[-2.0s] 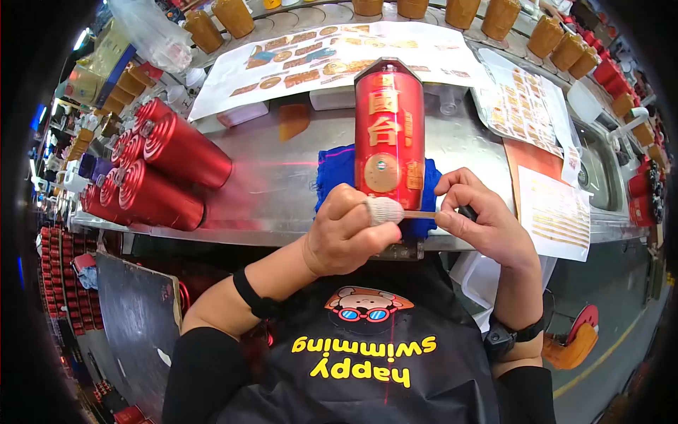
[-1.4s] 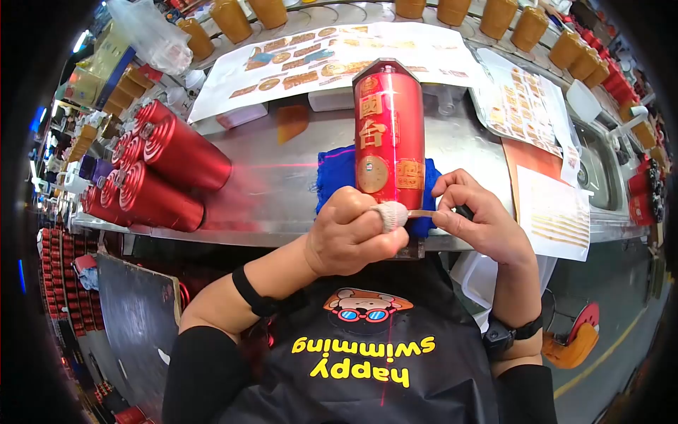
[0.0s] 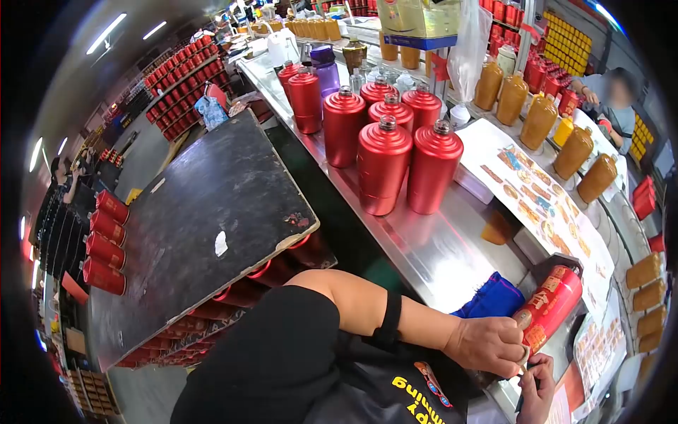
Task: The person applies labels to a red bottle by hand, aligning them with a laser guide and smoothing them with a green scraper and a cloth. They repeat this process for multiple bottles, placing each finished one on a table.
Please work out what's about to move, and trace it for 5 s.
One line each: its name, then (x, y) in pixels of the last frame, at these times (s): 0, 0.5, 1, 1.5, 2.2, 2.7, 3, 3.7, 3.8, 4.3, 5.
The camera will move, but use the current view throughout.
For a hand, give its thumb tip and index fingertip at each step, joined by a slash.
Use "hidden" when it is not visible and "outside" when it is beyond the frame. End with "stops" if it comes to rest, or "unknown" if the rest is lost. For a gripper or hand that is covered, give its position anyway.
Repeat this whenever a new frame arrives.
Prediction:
red bottle with gold labels: (549, 307) (549, 315) (550, 315) (550, 315) (551, 315) (551, 315) (551, 315) (551, 316) (551, 316) (550, 319) (557, 321)
green scraper: hidden (536, 385) (535, 385) (534, 384) (532, 383) (532, 382) (532, 382) (530, 381) (529, 381) (543, 384) (523, 391)
thin gold strip label: (527, 367) (520, 365) (521, 368) (519, 365) (520, 367) (518, 365) (519, 366) (519, 367) (518, 367) (515, 358) (524, 367)
left hand: (500, 371)/(505, 368) (497, 362)/(509, 361) (494, 365)/(506, 370) (497, 363)/(507, 367) (496, 366)/(508, 370) (495, 366)/(507, 369) (499, 367)/(509, 373) (501, 371)/(509, 376) (500, 368)/(508, 374) (506, 354)/(532, 324) (510, 363)/(522, 362)
right hand: (525, 373)/(524, 380) (522, 380)/(526, 380) (522, 378)/(522, 383) (522, 376)/(522, 380) (520, 374)/(519, 379) (522, 373)/(520, 377) (520, 372)/(519, 377) (517, 371)/(518, 373) (517, 372)/(518, 373) (539, 379)/(549, 364) (532, 385)/(534, 374)

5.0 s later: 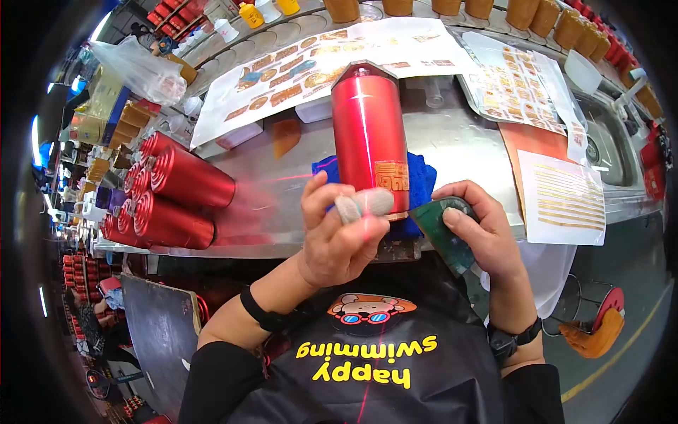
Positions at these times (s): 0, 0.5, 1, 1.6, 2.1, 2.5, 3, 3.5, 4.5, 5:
red bottle with gold labels: (370, 140) (369, 141) (360, 133) (344, 145) (345, 144) (354, 142) (363, 146) (361, 145) (373, 146) (371, 141)
green scraper: (445, 228) (452, 221) (393, 232) (408, 231) (410, 231) (399, 232) (405, 231) (412, 182) hidden hidden
thin gold strip label: (396, 216) hidden hidden hidden hidden (371, 216) (368, 220) (372, 219) (370, 222) (366, 219)
gold square character label: (425, 37) (425, 37) (425, 37) (425, 37) (425, 37) (425, 37) (425, 37) (425, 37) (425, 37) (431, 21)
left hand: (380, 228)/(379, 220) (389, 239)/(400, 243) (375, 212)/(371, 163) (374, 220)/(340, 165) (383, 216)/(340, 161) (381, 219)/(334, 161) (374, 225)/(327, 160) (380, 222)/(326, 154) (373, 223)/(335, 156) (371, 219)/(333, 154)
right hand: (445, 213)/(437, 198) (447, 216)/(445, 199) (410, 242)/(397, 234) (417, 232)/(398, 232) (420, 232)/(400, 231) (414, 236)/(397, 233) (425, 243)/(409, 230) (404, 184)/(403, 167) (440, 32)/(451, 30) (433, 15)/(436, 13)

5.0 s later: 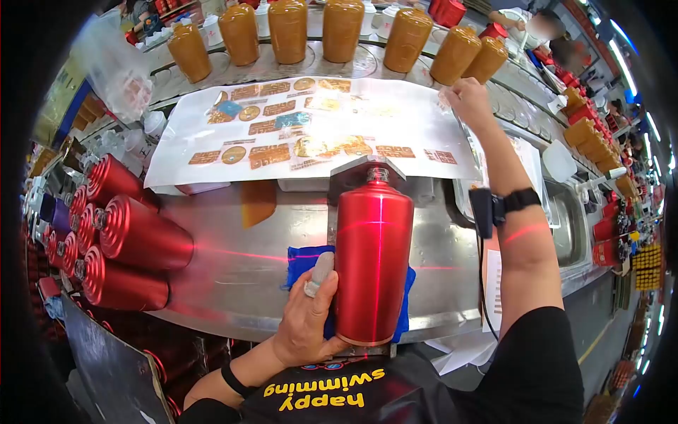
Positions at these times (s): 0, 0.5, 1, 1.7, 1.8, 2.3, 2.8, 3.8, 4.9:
red bottle with gold labels: (373, 260) (371, 264) (369, 274) (372, 267) stops
gold square character label: (445, 100) (423, 131) (387, 270) (384, 249) stops
left hand: (362, 334)/(335, 273) (362, 339)/(331, 272) (379, 257)/(338, 192) (376, 226)/(347, 178) (377, 224)/(346, 178) (382, 251)/(340, 184) (378, 249)/(342, 184) (369, 221)/(347, 178) (374, 224)/(349, 180)
right hand: (447, 91)/(450, 89) (432, 123)/(440, 120) (389, 245)/(403, 237) (395, 232)/(409, 227) (395, 236)/(411, 230) (392, 248)/(412, 235) (392, 249)/(413, 235) (388, 249)/(413, 232) (396, 246)/(415, 223)

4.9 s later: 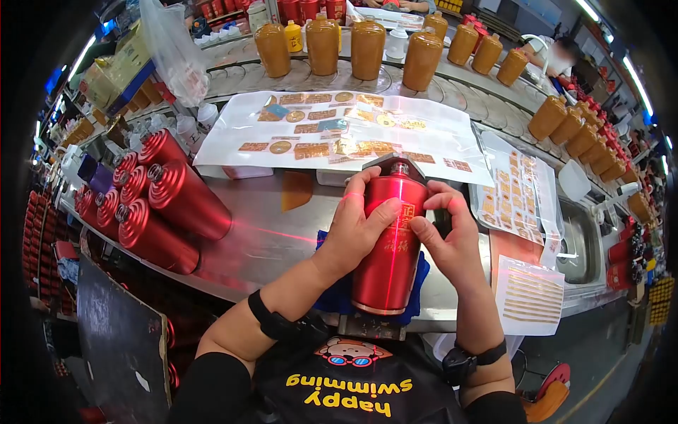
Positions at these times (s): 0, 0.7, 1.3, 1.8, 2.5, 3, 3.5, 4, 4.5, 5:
red bottle with gold labels: (389, 242) (389, 240) (390, 237) (391, 239) (388, 236) (391, 268) (147, 360) hidden hidden hidden
green scraper: (440, 220) (444, 217) (397, 248) (439, 182) (386, 315) (458, 95) (302, 97) (113, 252) (131, 225) (149, 194)
gold square character label: (403, 223) (401, 221) (397, 215) (400, 223) (399, 222) (397, 256) (137, 380) hidden hidden hidden
left hand: (394, 203)/(376, 171) (397, 205)/(376, 172) (378, 278)/(353, 204) (379, 321)/(353, 224) (353, 190)/(370, 182) (401, 184)/(410, 193) (84, 371)/(85, 353) unknown
right hand: (411, 222)/(428, 206) (417, 222)/(432, 190) (398, 257)/(396, 241) (436, 187)/(440, 178) (399, 319)/(395, 309) (461, 94)/(443, 78) (287, 73)/(256, 71) (98, 243)/(94, 242) (119, 220)/(113, 217) (131, 171)/(124, 160)

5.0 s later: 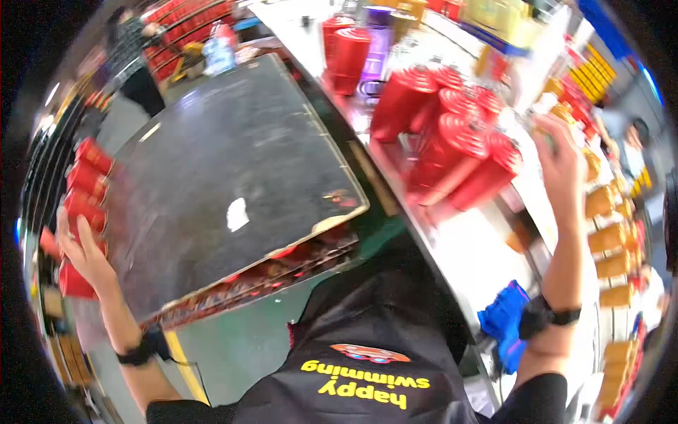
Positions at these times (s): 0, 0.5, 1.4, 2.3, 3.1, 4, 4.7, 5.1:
plain red bottle: (485, 173) (488, 173) (534, 340) (538, 331) (534, 337) (533, 337) (533, 322) (532, 318)
green scraper: (522, 157) (526, 152) (563, 355) hidden hidden hidden hidden hidden
left hand: (78, 219)/(63, 208) (397, 246)/(408, 232) (570, 338)/(560, 322) (560, 339)/(546, 316) (565, 337)/(548, 316) (562, 336)/(548, 317) (571, 324)/(554, 313) (567, 320)/(553, 303)
right hand: (538, 135)/(538, 119) (511, 146)/(517, 140) (592, 330)/(583, 315) (556, 343)/(563, 332) (560, 350)/(563, 333) (562, 353)/(564, 334) (566, 340)/(571, 324) (565, 335)/(569, 319)

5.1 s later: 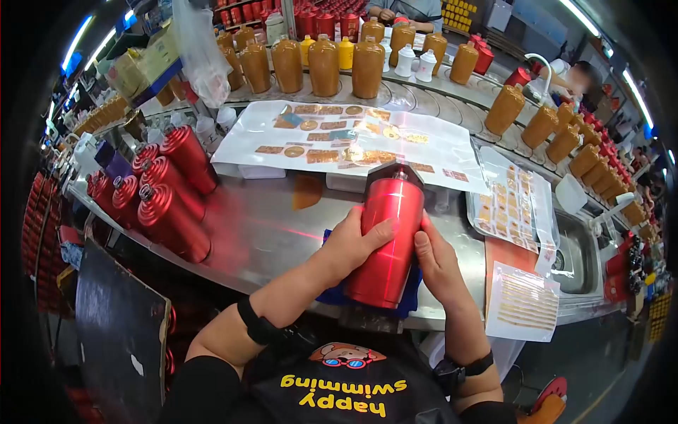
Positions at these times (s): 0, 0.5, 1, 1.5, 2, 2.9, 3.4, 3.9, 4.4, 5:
left hand: (393, 221)/(381, 212) (379, 310)/(354, 239) unknown
right hand: (417, 232)/(419, 205) (421, 256)/(416, 226) unknown

